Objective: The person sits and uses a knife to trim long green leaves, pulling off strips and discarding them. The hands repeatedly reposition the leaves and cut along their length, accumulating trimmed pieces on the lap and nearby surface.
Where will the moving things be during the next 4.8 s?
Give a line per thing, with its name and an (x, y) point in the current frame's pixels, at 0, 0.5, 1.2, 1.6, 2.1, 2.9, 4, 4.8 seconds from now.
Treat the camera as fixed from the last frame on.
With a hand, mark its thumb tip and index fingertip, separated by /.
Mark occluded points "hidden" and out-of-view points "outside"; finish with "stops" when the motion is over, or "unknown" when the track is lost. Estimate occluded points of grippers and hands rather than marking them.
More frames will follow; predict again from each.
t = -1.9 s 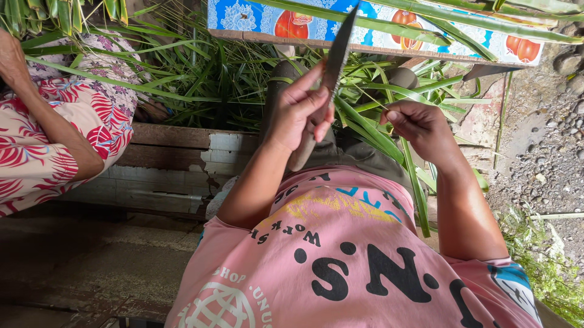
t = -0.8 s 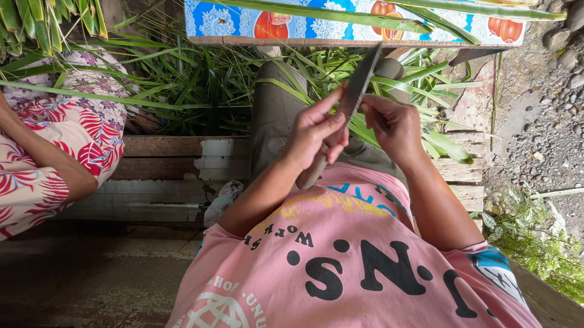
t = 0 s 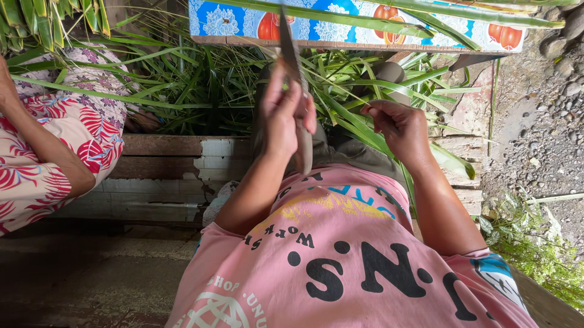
knife with wooden handle: (297, 87) (296, 82) (348, 113) (335, 102) (257, 69) (339, 96) (357, 115) (332, 93)
partly stripped palm leaf with thin midrib: (328, 86) (329, 90) (346, 84) (352, 100) (320, 99) (362, 92) (357, 89) (362, 103)
left hand: (304, 90)/(295, 57) (301, 90)/(292, 57) (344, 119)/(345, 82) (332, 106)/(335, 74) (257, 67)/(224, 39) (337, 103)/(341, 80) (346, 121)/(353, 90) (332, 96)/(324, 56)
right hand: (371, 110)/(364, 112) (370, 117)/(367, 129) (370, 111)/(363, 124) (375, 121)/(371, 135) (415, 130)/(413, 139) (378, 111)/(360, 104) (366, 115)/(360, 120) (374, 127)/(376, 139)

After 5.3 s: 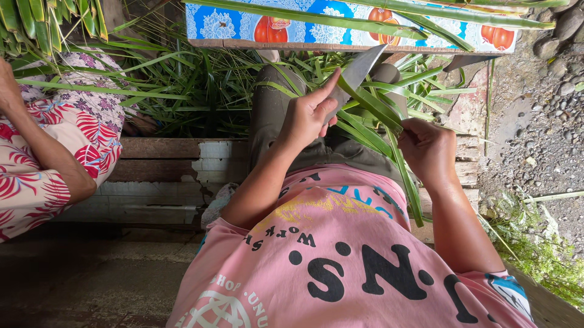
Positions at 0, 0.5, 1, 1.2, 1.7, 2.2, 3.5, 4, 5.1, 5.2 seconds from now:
knife with wooden handle: (339, 96) (321, 87) (359, 118) (353, 112) (319, 89) (339, 93) (336, 99) (340, 94) (302, 85) (329, 104)
partly stripped palm leaf with thin midrib: (374, 106) (357, 90) (347, 83) (344, 83) (328, 92) (350, 105) (366, 91) (365, 97) (353, 99) (362, 90)
left hand: (332, 102)/(336, 72) (323, 90)/(305, 52) (357, 125)/(364, 91) (347, 114)/(353, 86) (318, 91)/(319, 66) (337, 95)/(342, 76) (332, 109)/(327, 58) (340, 95)/(340, 59) (309, 88)/(294, 51) (330, 105)/(323, 66)
right hand: (400, 131)/(398, 129) (391, 130)/(388, 127) (379, 113)/(372, 116) (372, 114)/(365, 117) (362, 126)/(359, 122) (370, 129)/(367, 127) (417, 108)/(410, 104) (382, 114)/(376, 113) (379, 121)/(370, 126) (381, 116)/(372, 121)

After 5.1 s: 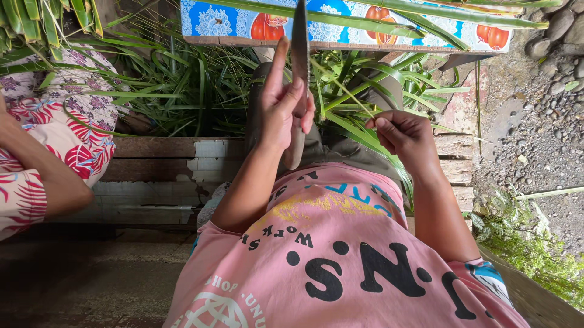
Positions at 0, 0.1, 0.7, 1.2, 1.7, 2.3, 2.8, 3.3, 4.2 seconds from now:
knife with wooden handle: (300, 82) (327, 102) (327, 102) (305, 96) (308, 128) (336, 110) (363, 94) (328, 79) (346, 109)
partly stripped palm leaf with thin midrib: (351, 97) (360, 88) (357, 105) (366, 89) (258, 96) (214, 101) hidden hidden hidden
long green palm leaf: (324, 18) (324, 18) (324, 18) (324, 18) (324, 18) (324, 18) (324, 18) (324, 18) (337, 36)
left hand: (308, 86)/(292, 47) (329, 103)/(322, 63) (326, 106)/(326, 69) (305, 98)/(285, 61) (277, 97)/(290, 97) (215, 102)/(223, 95) (190, 31)/(178, 15) (329, 95)/(329, 94) (343, 114)/(342, 86)
right hand: (378, 119)/(368, 124) (379, 114)/(370, 119) (374, 124)/(369, 130) (381, 112)/(373, 100) (311, 111)/(321, 133) (346, 81)/(337, 100) (381, 73)/(363, 83) (367, 43)/(343, 49) (356, 87)/(356, 94)

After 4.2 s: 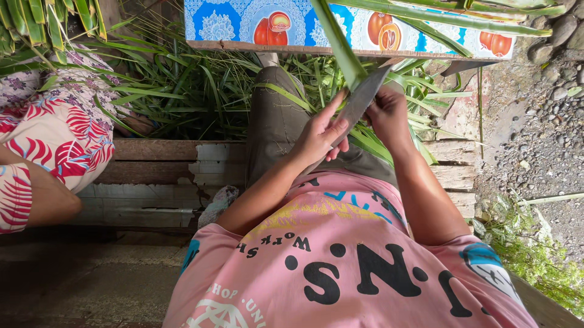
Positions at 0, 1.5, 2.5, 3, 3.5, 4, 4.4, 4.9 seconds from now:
knife with wooden handle: (348, 117) (338, 109) (353, 102) (338, 88) (335, 87) (348, 92) (354, 97) (313, 80)
long green palm leaf: (339, 44) (340, 76) (348, 72) (340, 72) (337, 78) (365, 92) (390, 81) (393, 83)
left hand: (345, 121)/(344, 93) (332, 121)/(335, 93) (347, 111)/(348, 83) (336, 92)/(334, 68) (334, 89)/(330, 64) (345, 96)/(344, 71) (349, 106)/(336, 68) (318, 89)/(297, 55)
right hand: (358, 94)/(358, 101) (359, 135)/(358, 149) (364, 108)/(360, 115) (375, 117)/(373, 122) (377, 120)/(377, 128) (385, 111)/(385, 120) (399, 104)/(398, 110) (405, 113)/(401, 119)

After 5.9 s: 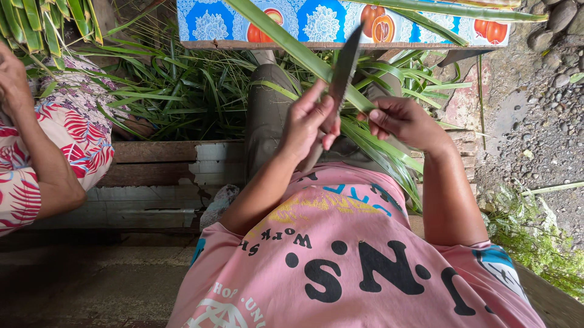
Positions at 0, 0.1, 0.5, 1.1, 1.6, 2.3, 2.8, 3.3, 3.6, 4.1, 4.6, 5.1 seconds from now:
knife with wooden handle: (336, 93) (321, 85) (354, 130) (355, 116) (360, 114) (353, 108) (350, 98) (334, 88) (354, 91) (354, 101) (337, 80) (360, 96)
long green palm leaf: (310, 62) (305, 57) (297, 66) (267, 62) (293, 57) (330, 60) (334, 71) (328, 79) (347, 82) (353, 92) (347, 92) (369, 105)
left hand: (330, 99)/(332, 71) (319, 92)/(316, 63) (350, 131)/(359, 102) (351, 117)/(358, 93) (355, 117)/(364, 92) (348, 113)/(350, 87) (345, 106)/(346, 78) (332, 95)/(335, 72) (350, 100)/(349, 74) (349, 111)/(353, 84) (335, 86)/(337, 61) (357, 102)/(359, 74)
right hand: (370, 114)/(367, 125) (372, 118)/(371, 132) (370, 109)/(371, 118) (376, 108)/(372, 118) (374, 106)/(368, 109) (364, 109)/(362, 112) (358, 113)/(362, 107) (363, 116)/(360, 124) (362, 100)/(360, 103) (365, 100)/(365, 108) (370, 122)/(366, 126) (361, 85)/(362, 88)

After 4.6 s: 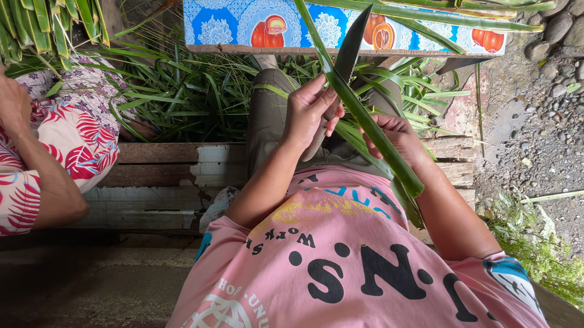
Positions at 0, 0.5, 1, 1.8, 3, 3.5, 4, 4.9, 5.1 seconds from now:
knife with wooden handle: (337, 84) (359, 99) (345, 84) (342, 84) (321, 66) (353, 109) (341, 83) (335, 81) (336, 82)
long green palm leaf: (347, 96) (368, 108) (365, 105) (362, 107) (334, 117) (368, 127) (347, 79) (308, 61) (310, 51)
left hand: (335, 89)/(337, 66) (356, 105)/(358, 78) (342, 91)/(346, 69) (337, 92)/(345, 75) (322, 73)/(316, 41) (347, 120)/(357, 100) (337, 102)/(340, 64) (331, 90)/(328, 56) (330, 96)/(326, 59)
right hand: (368, 125)/(365, 129) (360, 88)/(361, 91) (371, 113)/(367, 115) (370, 111)/(367, 111) (387, 119)/(384, 124) (501, 34)/(496, 54) unknown

